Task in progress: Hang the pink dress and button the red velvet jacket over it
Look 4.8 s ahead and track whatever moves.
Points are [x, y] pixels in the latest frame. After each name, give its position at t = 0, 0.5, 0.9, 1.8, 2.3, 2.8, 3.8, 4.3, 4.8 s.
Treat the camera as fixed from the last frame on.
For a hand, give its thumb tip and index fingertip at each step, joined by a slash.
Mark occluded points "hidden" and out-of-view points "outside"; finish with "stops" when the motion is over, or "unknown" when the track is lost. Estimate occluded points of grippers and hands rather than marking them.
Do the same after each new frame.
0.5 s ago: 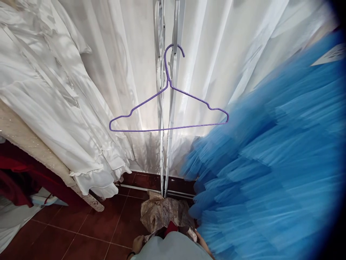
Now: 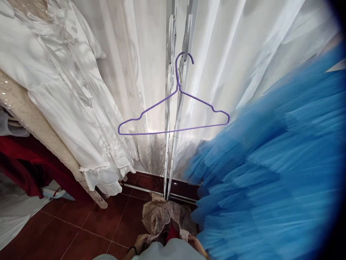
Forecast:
pink brocade dress: [167, 219] [167, 193] [156, 183] [184, 170] [187, 173] [182, 168] [177, 170] [173, 167] [173, 167]
left hand: [156, 228]/[151, 236] [125, 164]/[125, 158] [114, 127]/[111, 120] [133, 114]/[130, 111] [138, 119]/[138, 121] unknown
right hand: [187, 238]/[185, 240] [202, 173]/[205, 165] [194, 160]/[200, 153] [224, 115]/[229, 107] [234, 124]/[240, 115] [224, 114]/[227, 107] [216, 113]/[218, 112] [206, 110]/[206, 113] [205, 110]/[208, 115]

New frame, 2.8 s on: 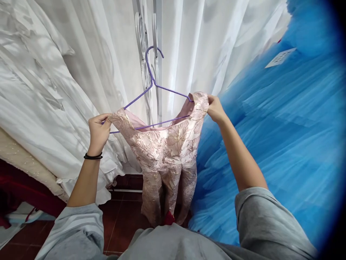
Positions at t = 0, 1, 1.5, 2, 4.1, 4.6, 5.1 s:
pink brocade dress: [167, 159] [160, 160] [156, 158] [155, 158] [155, 155] stops
red velvet jacket: [169, 217] [169, 217] [169, 217] [169, 217] hidden hidden [165, 187]
right hand: [196, 105]/[199, 99] [189, 105]/[191, 104] [181, 104]/[182, 107] [179, 103]/[183, 108] unknown

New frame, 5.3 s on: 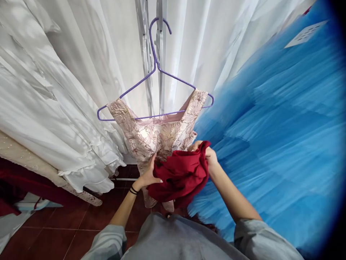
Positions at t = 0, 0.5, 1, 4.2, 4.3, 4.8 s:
red velvet jacket: [180, 176] [200, 169] [176, 154] [236, 120] [226, 127] [169, 98]
left hand: [164, 182]/[156, 155] [174, 156]/[175, 148] [155, 133]/[158, 132] [109, 99]/[113, 100] [125, 106]/[129, 105] [149, 106]/[153, 105]
right hand: [197, 154]/[195, 151] [206, 117]/[206, 116] [204, 119]/[197, 116] [238, 65]/[240, 65] [214, 76]/[214, 76] [162, 101]/[166, 100]

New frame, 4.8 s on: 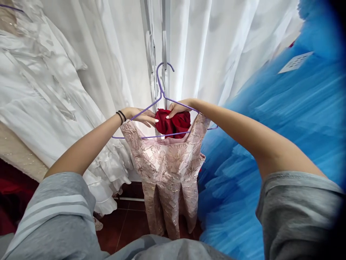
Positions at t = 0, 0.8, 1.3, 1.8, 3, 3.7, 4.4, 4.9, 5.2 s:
red velvet jacket: [173, 123] [170, 124] [162, 120] [161, 127] [166, 127] [169, 143] [164, 148] [163, 153] [169, 149]
left hand: [155, 127]/[159, 125] [126, 113]/[126, 108] [90, 107]/[103, 100] [103, 123]/[95, 124] [141, 130]/[131, 136] unknown
right hand: [167, 122]/[171, 121] [207, 114]/[207, 113] [205, 105]/[204, 105] [209, 113]/[211, 116] [197, 114]/[194, 116] [209, 144]/[209, 122] [213, 158]/[215, 151] [206, 155]/[207, 153] [147, 162]/[144, 157]

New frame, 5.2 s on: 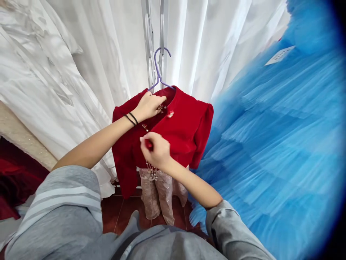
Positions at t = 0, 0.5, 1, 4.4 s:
left hand: [161, 109]/[164, 105] [157, 126]/[155, 122] [149, 117]/[146, 121] [113, 139]/[115, 130]
right hand: [145, 139]/[142, 135] [157, 152]/[158, 144] [182, 164]/[184, 165] [173, 173]/[174, 173]

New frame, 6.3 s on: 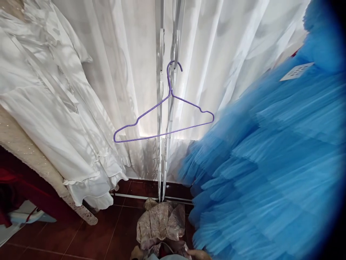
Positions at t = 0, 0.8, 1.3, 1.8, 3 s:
pink brocade dress: hidden hidden [160, 203] [158, 187] [177, 168]

